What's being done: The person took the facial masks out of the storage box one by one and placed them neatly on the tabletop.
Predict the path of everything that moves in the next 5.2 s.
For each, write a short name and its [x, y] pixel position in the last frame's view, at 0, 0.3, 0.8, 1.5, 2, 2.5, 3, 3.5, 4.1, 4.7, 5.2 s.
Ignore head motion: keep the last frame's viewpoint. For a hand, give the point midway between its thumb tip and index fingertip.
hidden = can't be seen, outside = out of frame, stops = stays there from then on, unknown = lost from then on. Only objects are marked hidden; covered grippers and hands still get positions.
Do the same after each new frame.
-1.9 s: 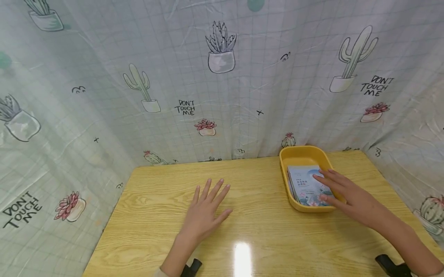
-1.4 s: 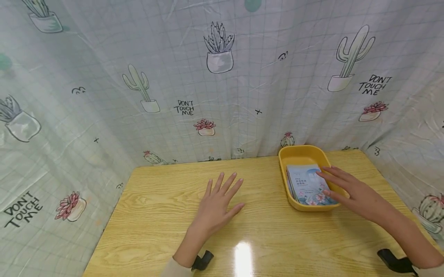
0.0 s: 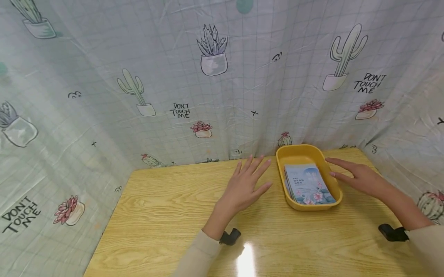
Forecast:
blue floral facial mask packet: [309, 184] [309, 184] [309, 184] [309, 184] [309, 184] [311, 186] [314, 185] [313, 184] [303, 172] [286, 161] [261, 162]
left hand: [270, 172] [277, 166] [296, 167] [310, 168] [304, 170] [301, 173] [307, 168] [306, 166] [292, 154] [269, 145] [245, 149]

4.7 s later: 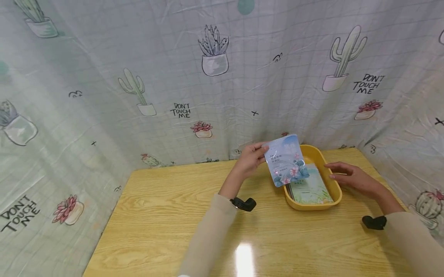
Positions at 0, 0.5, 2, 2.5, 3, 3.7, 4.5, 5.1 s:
blue floral facial mask packet: [286, 161] [261, 162] [227, 173] [218, 175] [206, 179] [188, 188] stops
left hand: [270, 145] [245, 149] [214, 159] [205, 160] [192, 164] [179, 173] [179, 173] [186, 163]

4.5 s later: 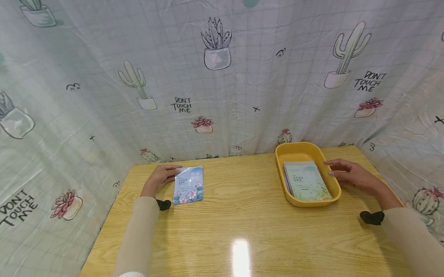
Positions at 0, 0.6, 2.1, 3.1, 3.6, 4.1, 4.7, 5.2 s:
green facial mask packet: [307, 182] [307, 182] [307, 182] [309, 181] [311, 183] [312, 180] [318, 178] [309, 172]
left hand: [178, 169] [186, 159] [290, 155] [303, 165] [304, 167] [305, 165] [316, 165] [302, 161]

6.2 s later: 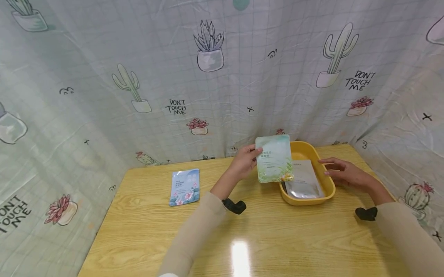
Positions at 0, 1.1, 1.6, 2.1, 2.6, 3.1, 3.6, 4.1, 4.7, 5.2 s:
green facial mask packet: [274, 158] [239, 162] [231, 166] [224, 172] [218, 176] [218, 180] [220, 182] [219, 182] stops
left hand: [263, 148] [223, 154] [212, 160] [208, 162] [204, 165] [205, 171] [206, 171] [204, 171] [201, 169] [213, 158]

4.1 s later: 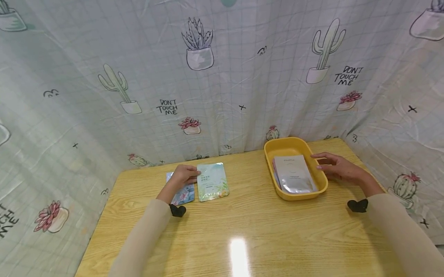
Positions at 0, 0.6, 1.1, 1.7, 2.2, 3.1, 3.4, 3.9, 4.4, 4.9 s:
left hand: [198, 171] [195, 169] [206, 157] [261, 148] [291, 152] [293, 158] [296, 158] [297, 160] [290, 163] [286, 157]

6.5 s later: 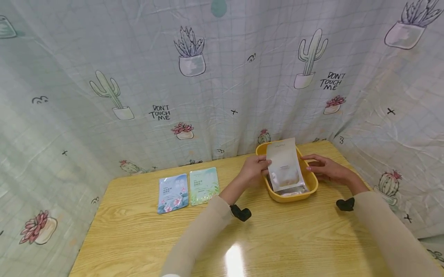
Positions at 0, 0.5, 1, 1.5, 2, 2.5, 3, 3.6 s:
beige and silver facial mask packet: [285, 165] [258, 149] [246, 150] [240, 156] [237, 163] [236, 170] [235, 175] [235, 177]
left hand: [268, 164] [243, 148] [231, 148] [226, 153] [223, 161] [222, 166] [222, 170] [220, 172]

